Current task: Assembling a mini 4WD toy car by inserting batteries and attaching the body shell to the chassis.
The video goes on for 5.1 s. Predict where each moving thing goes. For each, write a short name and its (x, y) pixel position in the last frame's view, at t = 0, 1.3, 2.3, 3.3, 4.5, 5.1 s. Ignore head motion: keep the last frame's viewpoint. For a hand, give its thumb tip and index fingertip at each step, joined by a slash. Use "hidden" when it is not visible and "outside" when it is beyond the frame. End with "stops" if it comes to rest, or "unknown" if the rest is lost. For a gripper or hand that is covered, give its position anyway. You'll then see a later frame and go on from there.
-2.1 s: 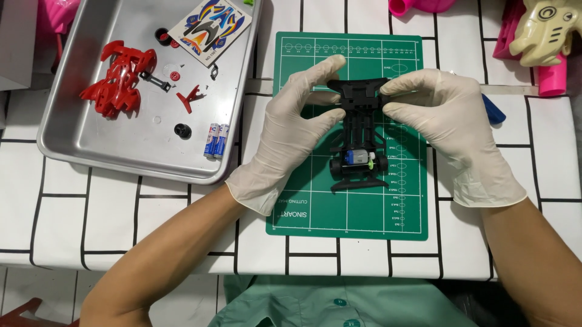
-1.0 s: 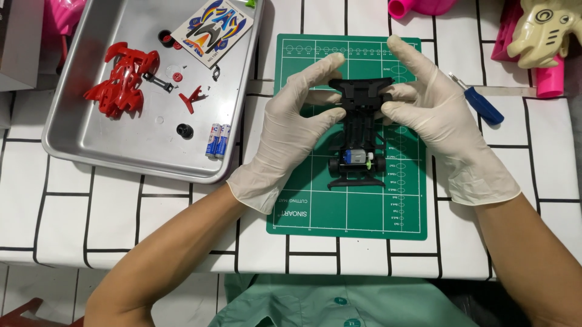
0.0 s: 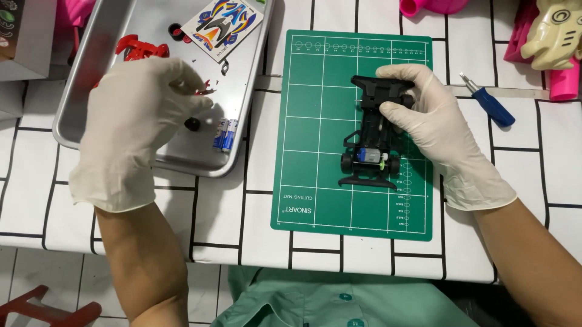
black wheel hub: (192, 124) (350, 87) (354, 93) (354, 93) (355, 96) (356, 100)
left hand: (216, 117)/(201, 101) (354, 94)/(352, 66) (357, 102)/(358, 81) (358, 101)/(359, 81) (361, 105)/(360, 87) (361, 109)/(359, 89)
right hand: (381, 105)/(382, 75) (387, 90)/(392, 56) (384, 95)/(390, 64) (385, 96)/(392, 64) (385, 98)/(389, 67) (382, 99)/(386, 69)

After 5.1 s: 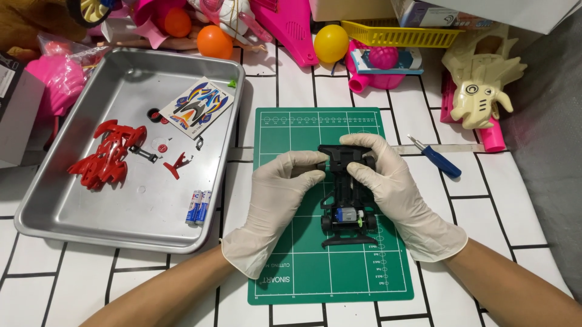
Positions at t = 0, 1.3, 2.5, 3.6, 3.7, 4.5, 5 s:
black toy car chassis: (347, 194) (345, 198) (359, 196) (359, 194) (361, 195) (357, 187) (354, 190)
black wheel hub: (321, 166) (323, 168) (333, 166) (334, 167) (334, 167) (333, 158) hidden
black rubber tire: (154, 114) (154, 114) (154, 114) (154, 104) (154, 103) (317, 155) (323, 165)
colorful sticker sheet: (197, 107) (197, 107) (197, 107) (197, 107) (198, 105) (255, 104) (255, 104)
left hand: (328, 173)/(324, 156) (330, 174)/(323, 156) (340, 180)/(316, 137) (149, 117)/(164, 114) (138, 114)/(162, 106) (325, 163)/(324, 139) (331, 175)/(326, 150)
right hand: (345, 164)/(345, 138) (343, 165)/(342, 139) (331, 176)/(353, 141) (338, 171)/(355, 144) (338, 172)/(355, 145) (330, 165)/(354, 131) (330, 167)/(351, 135)

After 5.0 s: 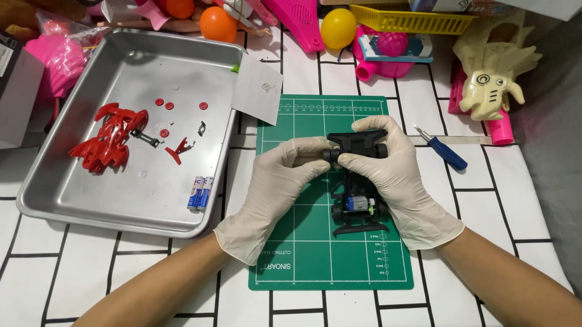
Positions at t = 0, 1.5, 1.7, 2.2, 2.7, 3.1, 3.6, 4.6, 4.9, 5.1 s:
left hand: (335, 166)/(330, 140) (335, 165)/(326, 144) (336, 168)/(326, 144) (338, 167)/(329, 143) (337, 166)/(328, 143) (333, 167)/(326, 145) (332, 167)/(325, 147) (331, 169)/(326, 150) stops
right hand: (334, 158)/(356, 126) (331, 161)/(354, 132) (331, 162)/(354, 135) (334, 156)/(356, 131) (331, 162)/(354, 134) stops

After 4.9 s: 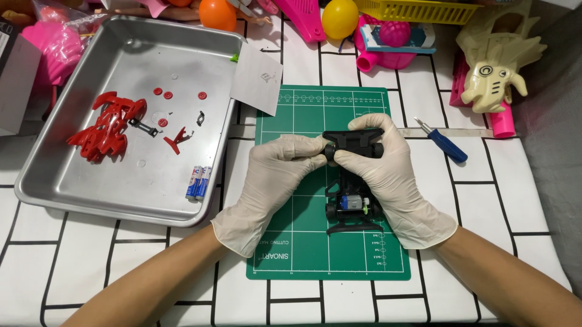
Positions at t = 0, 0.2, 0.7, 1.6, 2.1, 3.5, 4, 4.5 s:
black toy car chassis: (354, 181) (354, 182) (352, 182) (349, 178) (333, 171) stops
black rubber tire: (329, 151) (330, 152) (329, 152) (327, 148) (311, 142) stops
left hand: (330, 159)/(325, 141) (332, 160)/(325, 143) (331, 160)/(325, 144) (334, 162)/(321, 133) (318, 152)/(298, 111) (314, 147)/(308, 111) (310, 150)/(311, 128) (237, 100)/(240, 62)
right hand: (331, 154)/(351, 128) (332, 155)/(353, 128) (329, 156)/(350, 129) (339, 143)/(348, 117) (354, 140)/(354, 111) (352, 141)/(354, 115) (350, 144)/(350, 116) (359, 134)/(359, 109)

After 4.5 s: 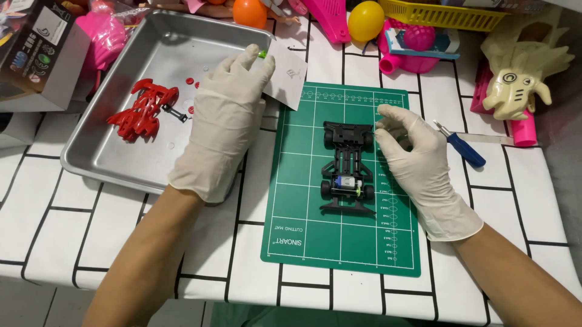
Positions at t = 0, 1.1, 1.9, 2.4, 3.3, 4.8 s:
colorful sticker sheet: (285, 75) (210, 81) stops
blue and white AA battery: (226, 168) (226, 168) (223, 171) (221, 161) (335, 169) (347, 151)
blue and white AA battery: (218, 167) (218, 167) (214, 175) (212, 163) (325, 172) (308, 188)
left hand: (264, 94)/(270, 57) (183, 77)/(151, 43) (218, 175)/(228, 163) (225, 163)/(225, 148) (336, 152)/(332, 150) (324, 174)/(334, 165)
right hand: (378, 132)/(379, 109) (378, 133)/(376, 111) (380, 132)/(377, 111) (379, 132)/(377, 111) (339, 172)/(339, 167) (349, 167)/(342, 161)

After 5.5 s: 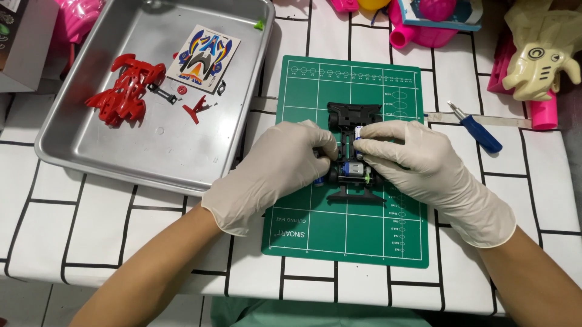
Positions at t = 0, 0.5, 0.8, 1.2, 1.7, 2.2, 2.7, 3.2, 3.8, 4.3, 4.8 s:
blue and white AA battery: (319, 182) (319, 182) (319, 182) (319, 182) (319, 182) (311, 179) (331, 151) (350, 140) stops
left hand: (320, 162)/(334, 161) (318, 162)/(334, 160) (322, 156)/(355, 155) (318, 161)/(361, 161) (322, 166)/(352, 164) (321, 168)/(328, 149) (337, 138)/(325, 125) (362, 150)/(348, 137) (354, 164)/(356, 155) (348, 165)/(355, 154) (345, 160)/(349, 147)
right hand: (365, 152)/(356, 144) (366, 154)/(359, 145) (364, 155)/(360, 143) (364, 152)/(362, 142) (360, 161)/(358, 153) (361, 160)/(354, 154) (365, 148)/(365, 140) (370, 139)/(368, 132) (379, 137)/(377, 108) (377, 139)/(376, 108) (375, 141)/(373, 111)

